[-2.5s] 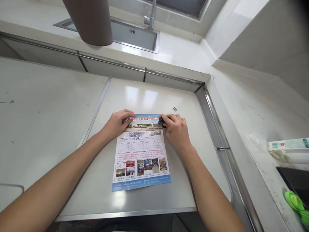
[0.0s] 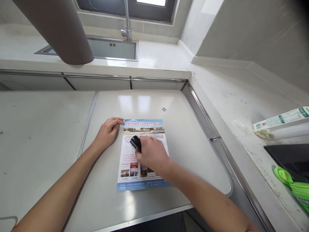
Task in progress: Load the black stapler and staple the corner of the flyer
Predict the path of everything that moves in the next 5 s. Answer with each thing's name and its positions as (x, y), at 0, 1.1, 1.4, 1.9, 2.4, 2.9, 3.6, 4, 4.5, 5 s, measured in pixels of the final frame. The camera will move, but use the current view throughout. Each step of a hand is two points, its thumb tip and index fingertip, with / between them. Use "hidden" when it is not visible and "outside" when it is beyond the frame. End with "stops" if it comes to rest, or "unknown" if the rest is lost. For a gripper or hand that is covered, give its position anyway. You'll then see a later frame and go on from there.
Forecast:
black stapler: (138, 145) (169, 141) (169, 141) (169, 141) (169, 141) (107, 146) stops
blue and white printed flyer: (144, 154) (170, 146) (170, 146) (170, 146) (170, 146) (111, 151) (108, 152) stops
left hand: (118, 125)/(124, 126) (116, 126)/(124, 127) (117, 126)/(124, 126) (103, 124)/(102, 125) (44, 116)/(47, 131) (44, 117)/(50, 132) (48, 115)/(53, 131) (51, 115)/(53, 130) (52, 115)/(54, 130) (57, 116)/(56, 131)
right hand: (141, 150)/(141, 147) (173, 113)/(180, 121) (175, 112)/(177, 119) (163, 118)/(163, 111) (152, 121)/(152, 111) (109, 122)/(110, 111) (169, 116)/(170, 121) (173, 117)/(173, 122) (173, 117)/(173, 122) (160, 120)/(161, 125)

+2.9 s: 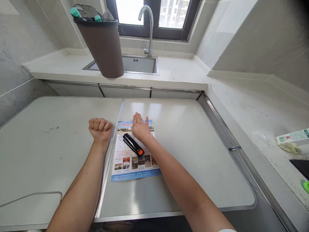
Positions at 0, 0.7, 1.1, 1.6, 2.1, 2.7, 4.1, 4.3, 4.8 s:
black stapler: (134, 145) (133, 145) (133, 145) (133, 145) (133, 145) (133, 143) (167, 136) (164, 138) (165, 138)
blue and white printed flyer: (137, 150) (169, 150) stops
left hand: (95, 117)/(95, 129) (97, 116)/(97, 128) (98, 116)/(97, 127) (98, 115)/(98, 127) (102, 117)/(99, 128) (103, 115)/(101, 128) (154, 145)/(157, 135) (154, 143)/(155, 138) (154, 143)/(153, 139)
right hand: (134, 124)/(135, 115) (187, 123)/(187, 127) (191, 124)/(190, 129) (190, 124)/(190, 129) (179, 126)/(179, 131) (132, 149)/(134, 144) (169, 139)/(167, 133) (167, 140)/(164, 134) (178, 132)/(181, 144)

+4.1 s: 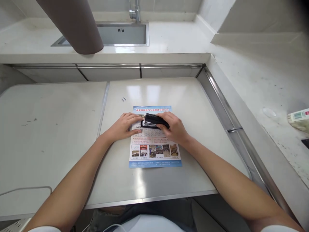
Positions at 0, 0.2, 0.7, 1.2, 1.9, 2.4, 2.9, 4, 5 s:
left hand: (142, 131)/(145, 121) (141, 130)/(143, 124) (141, 130)/(141, 125) (141, 130)/(140, 125) (141, 127)/(140, 125) (138, 114)/(143, 113) (137, 118)/(140, 114) (143, 122)/(142, 115) (141, 123)/(139, 121)
right hand: (158, 124)/(155, 118) (156, 126)/(152, 119) (167, 116)/(171, 128) (168, 117)/(177, 126) (154, 128)/(155, 122) (157, 126)/(151, 123) (158, 125)/(152, 122) (152, 132)/(146, 123) (153, 130)/(140, 128)

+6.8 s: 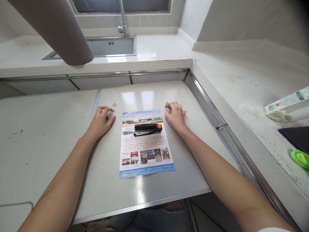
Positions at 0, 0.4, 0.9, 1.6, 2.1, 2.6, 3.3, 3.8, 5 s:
small staple strips: (114, 105) (114, 110) (113, 115) hidden hidden hidden hidden hidden hidden
left hand: (115, 117)/(115, 111) (118, 115)/(119, 105) (114, 115)/(118, 116) (116, 117)/(117, 118) (125, 121)/(129, 120) (130, 124)/(132, 122) (137, 130)/(138, 127) (137, 130)/(139, 127) (129, 133)/(130, 132)
right hand: (169, 112)/(165, 108) (169, 112)/(164, 107) (153, 116)/(150, 116) (146, 130)/(141, 124) (147, 129)/(141, 122) stops

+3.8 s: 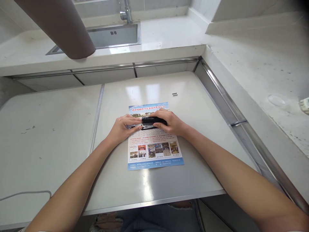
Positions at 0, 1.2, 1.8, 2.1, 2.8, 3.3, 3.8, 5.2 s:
black stapler: (154, 122) (154, 123) (148, 128) (149, 126) (147, 127) (157, 109) (169, 108) (158, 117)
blue and white printed flyer: (154, 135) (154, 135) (154, 135) (154, 135) (151, 140) (149, 142) (140, 142) (137, 140)
left hand: (143, 127)/(145, 124) (134, 130)/(135, 129) (138, 127)/(136, 124) (130, 118)/(129, 117) (132, 117)/(133, 118) (131, 119)/(137, 114) (122, 115)/(131, 113) (123, 115)/(131, 112)
right hand: (154, 124)/(149, 118) (153, 124)/(149, 118) (147, 130)/(144, 125) (148, 128)/(146, 123) (147, 131)/(143, 124) (159, 114)/(156, 106) (172, 109)/(166, 103) (160, 118)/(152, 114)

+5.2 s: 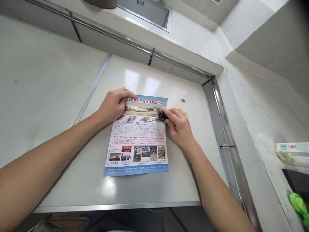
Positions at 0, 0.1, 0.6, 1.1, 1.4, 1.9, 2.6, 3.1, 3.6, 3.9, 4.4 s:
black stapler: (163, 116) (163, 116) (163, 116) (162, 116) (162, 117) (161, 117) (163, 115) (173, 114) (176, 111) (179, 111) (142, 131)
right hand: (168, 118)/(160, 111) (167, 118)/(160, 111) (167, 119)/(159, 111) (167, 119)/(158, 111) (167, 119)/(158, 111) (167, 121)/(157, 113) (169, 122)/(159, 110) (173, 118)/(172, 109) (177, 113)/(179, 108) (177, 114)/(181, 109) (143, 135)/(143, 128)

